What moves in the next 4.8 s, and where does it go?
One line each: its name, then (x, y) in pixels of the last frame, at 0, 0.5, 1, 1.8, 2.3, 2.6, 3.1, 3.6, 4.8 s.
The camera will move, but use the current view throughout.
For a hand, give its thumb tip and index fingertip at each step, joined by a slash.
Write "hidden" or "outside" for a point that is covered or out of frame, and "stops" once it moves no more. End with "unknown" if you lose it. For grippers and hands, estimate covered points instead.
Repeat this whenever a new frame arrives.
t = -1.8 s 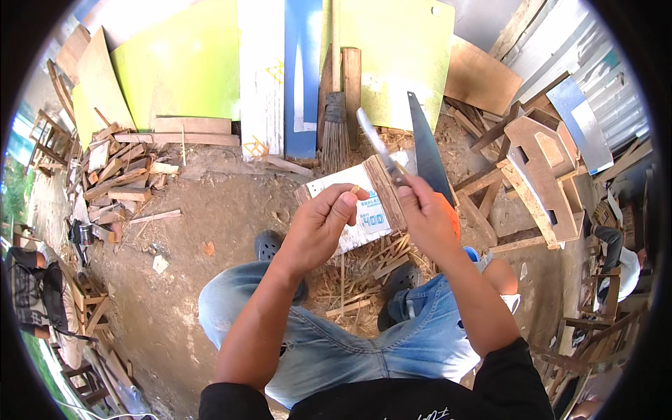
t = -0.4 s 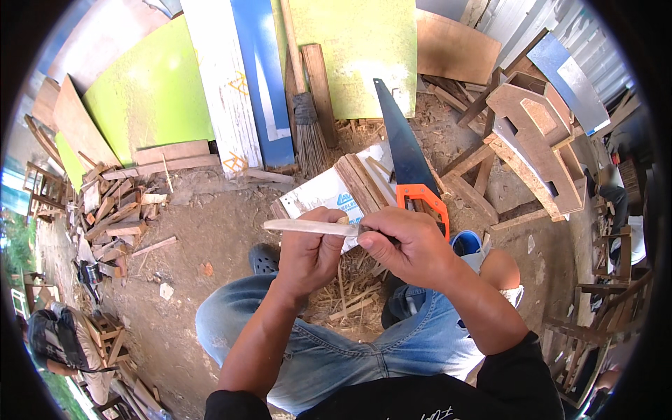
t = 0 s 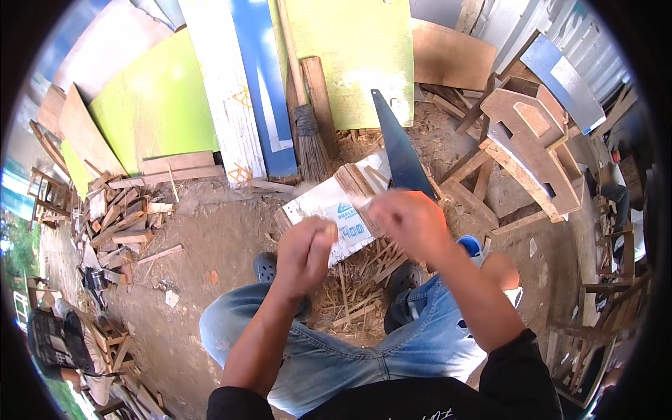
steel knife with dark handle: (352, 201) (348, 198) (342, 223) (340, 227) (404, 155) (349, 210) (334, 230) (342, 227) (336, 227)
thin wooden stick: (331, 229) (333, 218) hidden hidden (310, 241) (333, 221) hidden hidden hidden
left hand: (331, 229)/(334, 232) (329, 222)/(335, 221) (343, 228)/(350, 224) (340, 229)/(347, 223) (322, 240)/(326, 247) (335, 230)/(342, 237) (339, 229)/(351, 230) (333, 241)/(341, 246) (336, 226)/(340, 219)
right hand: (378, 203)/(383, 192) (370, 216)/(373, 208) (363, 233)/(368, 223) (362, 235)/(367, 222) (414, 167)/(417, 171) (374, 229)/(376, 222) (359, 241)/(365, 227) (373, 213)/(376, 202) (362, 234)/(366, 220)

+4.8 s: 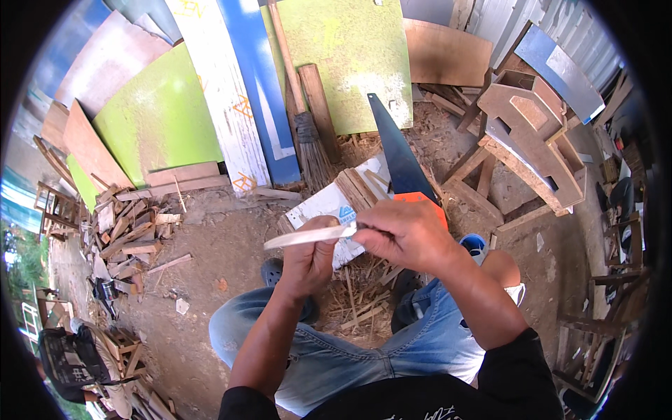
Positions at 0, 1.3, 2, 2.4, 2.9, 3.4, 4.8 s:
steel knife with dark handle: (334, 232) (342, 189) (330, 236) (329, 230) (329, 233) (362, 189) (341, 221)
thin wooden stick: hidden (332, 220) (326, 244) (329, 241) (329, 243) (321, 225) (339, 213)
left hand: (334, 231)/(339, 224) (342, 222)/(338, 213) (326, 249)/(320, 243) (328, 246)/(323, 243) (327, 247)/(323, 245) (310, 244)/(301, 235) (337, 257)/(342, 241)
right hand: (360, 238)/(363, 223) (340, 213)/(339, 211) (344, 259)/(345, 246) (343, 255)/(349, 245) (343, 255)/(347, 245) (352, 210)/(353, 207) (361, 234)/(362, 219)

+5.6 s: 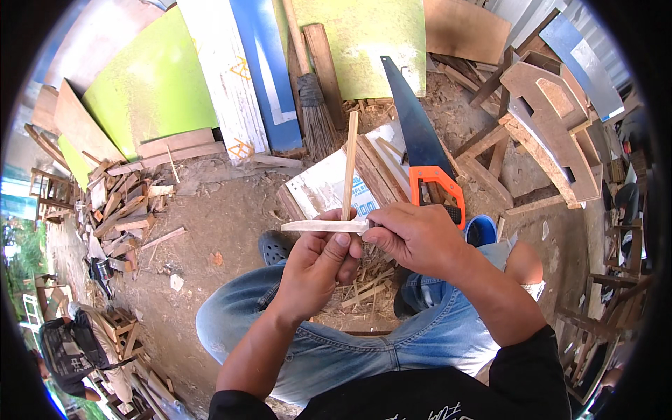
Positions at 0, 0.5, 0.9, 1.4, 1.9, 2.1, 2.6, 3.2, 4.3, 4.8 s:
steel knife with dark handle: (348, 226) (417, 124) (361, 203) (353, 212) (347, 216) (407, 123) (372, 176) (376, 172) (353, 218) (379, 180)
thin wooden stick: (349, 176) (364, 190) (349, 181) (348, 179) (349, 171) (372, 192) (357, 183) (360, 188) (357, 182) (351, 181)
left hand: (345, 233)/(354, 213) (352, 248)/(363, 229) (341, 241)/(351, 226) (350, 229)/(353, 212) (348, 229)/(352, 207) (359, 246)/(366, 222) (352, 241)/(363, 220) (350, 244)/(362, 224) (352, 234)/(359, 218) (346, 231)/(355, 213)
right hand: (368, 239)/(376, 225) (419, 141)/(419, 144) (382, 212)/(388, 201) (375, 223)/(383, 215) (368, 222)/(380, 213) (418, 144)/(421, 146) (388, 189)/(393, 180) (393, 185)/(399, 180) (373, 227)/(383, 216) (393, 193)/(397, 185)

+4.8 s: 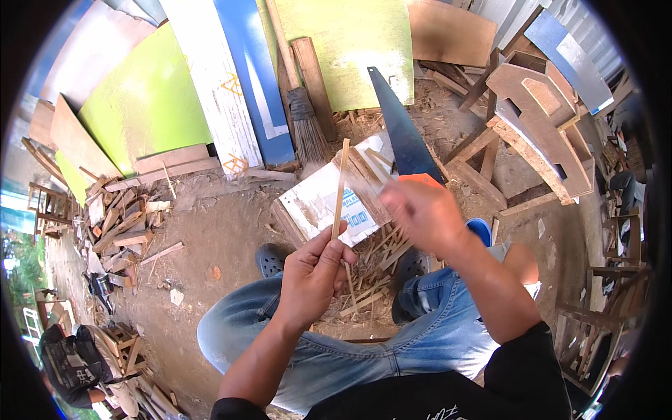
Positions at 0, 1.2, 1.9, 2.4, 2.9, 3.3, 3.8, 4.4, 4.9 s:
steel knife with dark handle: (368, 191) (412, 134) (340, 223) (422, 127) (410, 129) (363, 202) (363, 196) (414, 137) (341, 223)
thin wooden stick: (340, 193) (387, 219) (341, 185) (347, 189) (368, 200) (351, 192) (355, 195) (388, 216) (347, 187)
left hand: (337, 243)/(345, 224) (364, 258)/(380, 244) (331, 238)/(348, 238) (336, 244)/(354, 243) (343, 249)/(360, 248) (339, 245)/(356, 242) (339, 247)/(356, 246) (367, 260)/(387, 257) (340, 237)/(355, 238)
right hand: (381, 203)/(385, 195) (402, 164)/(394, 180) (361, 233)/(370, 219) (427, 137)/(427, 143) (417, 142)/(424, 149) (374, 213)/(385, 205) (381, 206)/(389, 198) (406, 155)/(406, 175) (363, 233)/(375, 227)

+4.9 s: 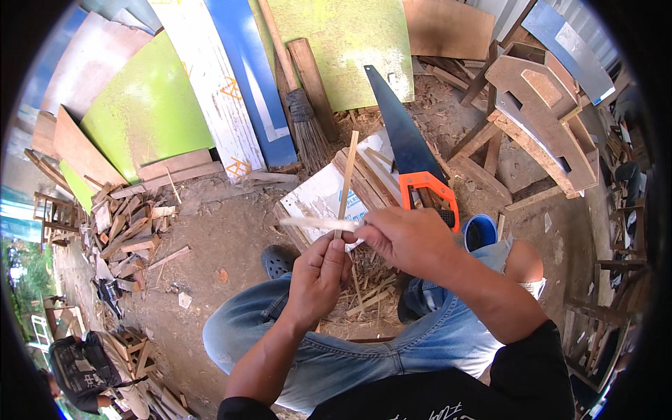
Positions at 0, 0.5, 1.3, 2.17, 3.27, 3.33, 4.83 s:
steel knife with dark handle: (340, 225) (356, 210) (341, 226) (352, 206) (340, 240) (340, 236) (382, 175)
left hand: (339, 239)/(355, 239) (337, 237)/(355, 237) (339, 240)/(353, 235) (339, 239)/(338, 232) (337, 246)/(343, 244) (336, 246)/(343, 244) (329, 237)/(350, 240)
right hand: (363, 235)/(375, 228) (373, 217)/(382, 211) (365, 235)/(373, 229) (372, 214)/(384, 207) (362, 249)/(373, 241) (364, 243)/(374, 236) (393, 196)/(393, 192)

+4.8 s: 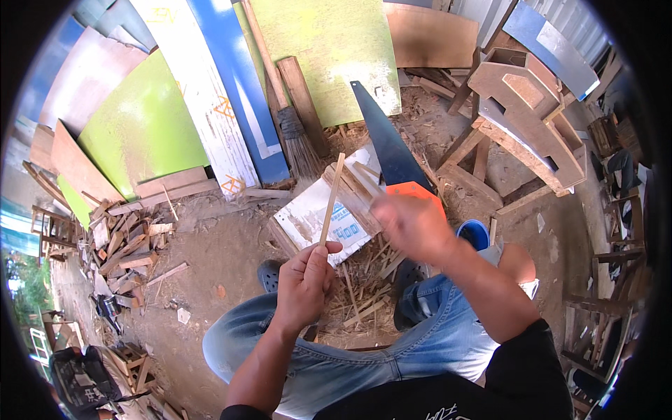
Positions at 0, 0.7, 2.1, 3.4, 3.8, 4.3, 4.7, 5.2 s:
steel knife with dark handle: (368, 187) (334, 241) (383, 157) (349, 215) (357, 210) (358, 206) (387, 171) (342, 209)
thin wooden stick: (332, 202) (338, 198) (337, 207) (345, 231) (352, 230) (359, 238) (325, 185) (312, 212)
left hand: (320, 248)/(340, 250) (313, 249)/(331, 260) (332, 257)/(337, 258) (344, 245)/(347, 233) (350, 245)/(348, 232) (353, 247)/(348, 236) (322, 225)/(315, 214) (320, 229)/(336, 230)
right hand: (378, 206)/(379, 203) (362, 228)/(366, 225) (389, 182)/(394, 181) (362, 232)/(367, 219) (367, 222)/(367, 207) (363, 227)/(367, 224) (374, 201)/(374, 205) (361, 229)/(359, 213)

